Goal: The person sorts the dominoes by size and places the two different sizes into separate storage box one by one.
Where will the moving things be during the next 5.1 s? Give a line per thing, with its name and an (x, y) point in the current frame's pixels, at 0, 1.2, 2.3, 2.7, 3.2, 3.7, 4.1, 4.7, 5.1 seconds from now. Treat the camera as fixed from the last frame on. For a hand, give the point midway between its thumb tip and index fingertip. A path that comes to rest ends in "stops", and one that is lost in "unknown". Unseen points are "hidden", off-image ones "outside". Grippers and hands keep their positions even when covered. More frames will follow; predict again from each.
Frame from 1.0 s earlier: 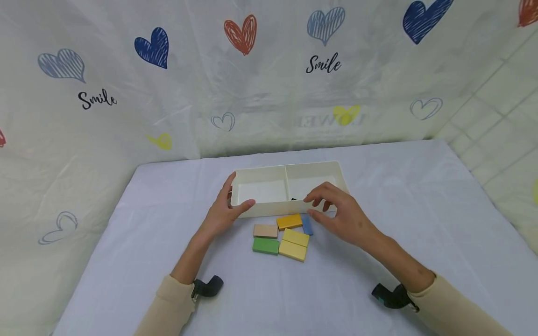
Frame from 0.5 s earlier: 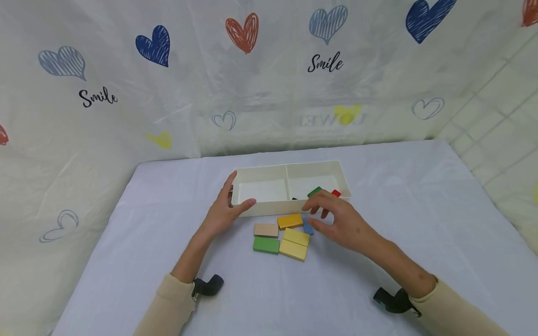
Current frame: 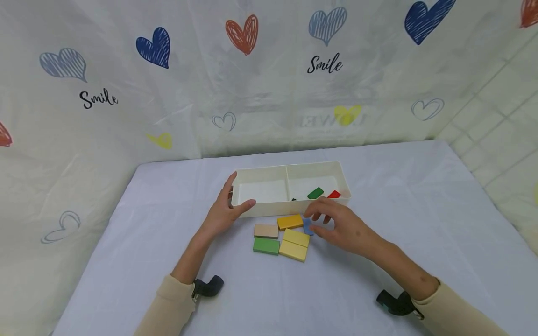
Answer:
small blue domino: (308, 227) (309, 231) (311, 232) (310, 231) (310, 224) (311, 220) (311, 214) (313, 206) (313, 201)
right hand: (315, 225) (315, 239) (316, 236) (314, 232) (314, 228) (315, 222) (315, 216) (317, 208) (317, 204)

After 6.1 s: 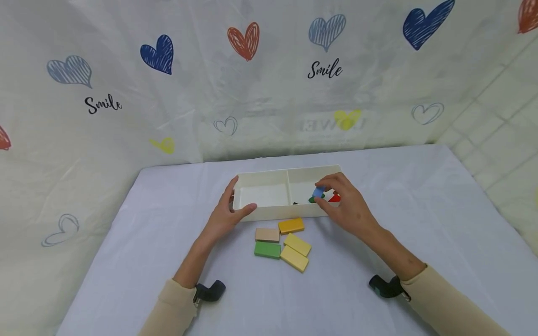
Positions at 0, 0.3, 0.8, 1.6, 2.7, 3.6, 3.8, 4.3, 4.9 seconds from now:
right hand: (325, 195) (324, 193) (324, 192) (317, 203) (311, 230) (306, 246) (306, 251) (304, 258) (301, 259)

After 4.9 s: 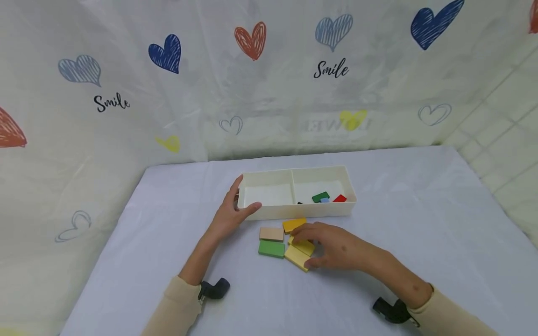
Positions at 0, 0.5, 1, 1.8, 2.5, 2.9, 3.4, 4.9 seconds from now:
large pale yellow domino: (303, 245) (303, 246) (307, 247) (311, 247) (312, 245) (310, 241) (308, 234) (301, 206)
right hand: (305, 259) (308, 261) (309, 258) (313, 255) (318, 251) (317, 246) (314, 239) (308, 213)

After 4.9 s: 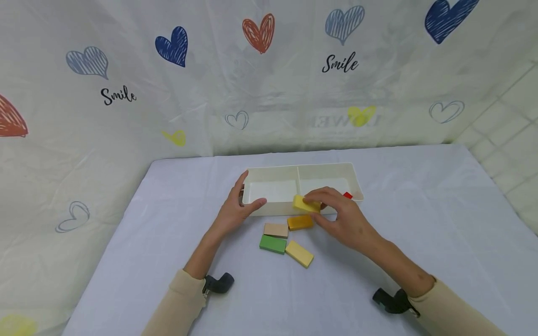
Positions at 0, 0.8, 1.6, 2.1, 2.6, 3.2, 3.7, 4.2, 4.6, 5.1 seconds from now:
large pale yellow domino: (307, 203) (301, 196) (294, 191) (290, 191) (289, 194) (287, 199) stops
right hand: (314, 211) (309, 202) (302, 194) (298, 193) (297, 196) (301, 197) (303, 200) (307, 210) (306, 220) (307, 232)

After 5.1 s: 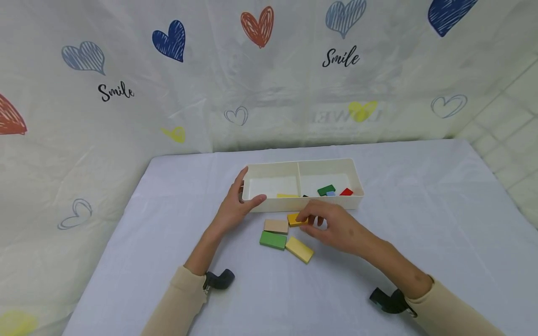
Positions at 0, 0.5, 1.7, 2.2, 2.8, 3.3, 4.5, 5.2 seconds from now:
large pale yellow domino: (299, 249) (299, 249) (299, 249) (300, 247) (300, 237) (304, 229) (303, 213) (304, 204)
right hand: (307, 229) (309, 236) (302, 253) (304, 252) (305, 241) (306, 233) (306, 216) (307, 207)

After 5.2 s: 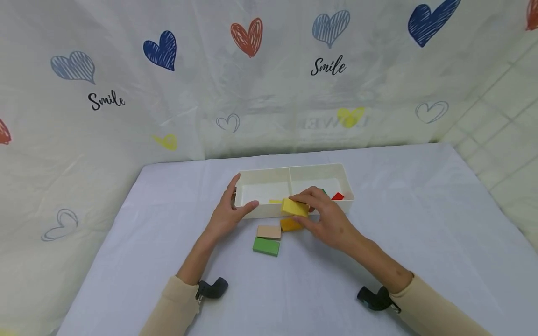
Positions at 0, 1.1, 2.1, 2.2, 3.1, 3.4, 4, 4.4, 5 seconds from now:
large pale yellow domino: (295, 208) (288, 195) (285, 186) (284, 186) (278, 193) stops
right hand: (299, 211) (291, 198) (289, 189) (289, 188) (285, 182) (287, 181) (291, 189) (292, 195) (294, 203)

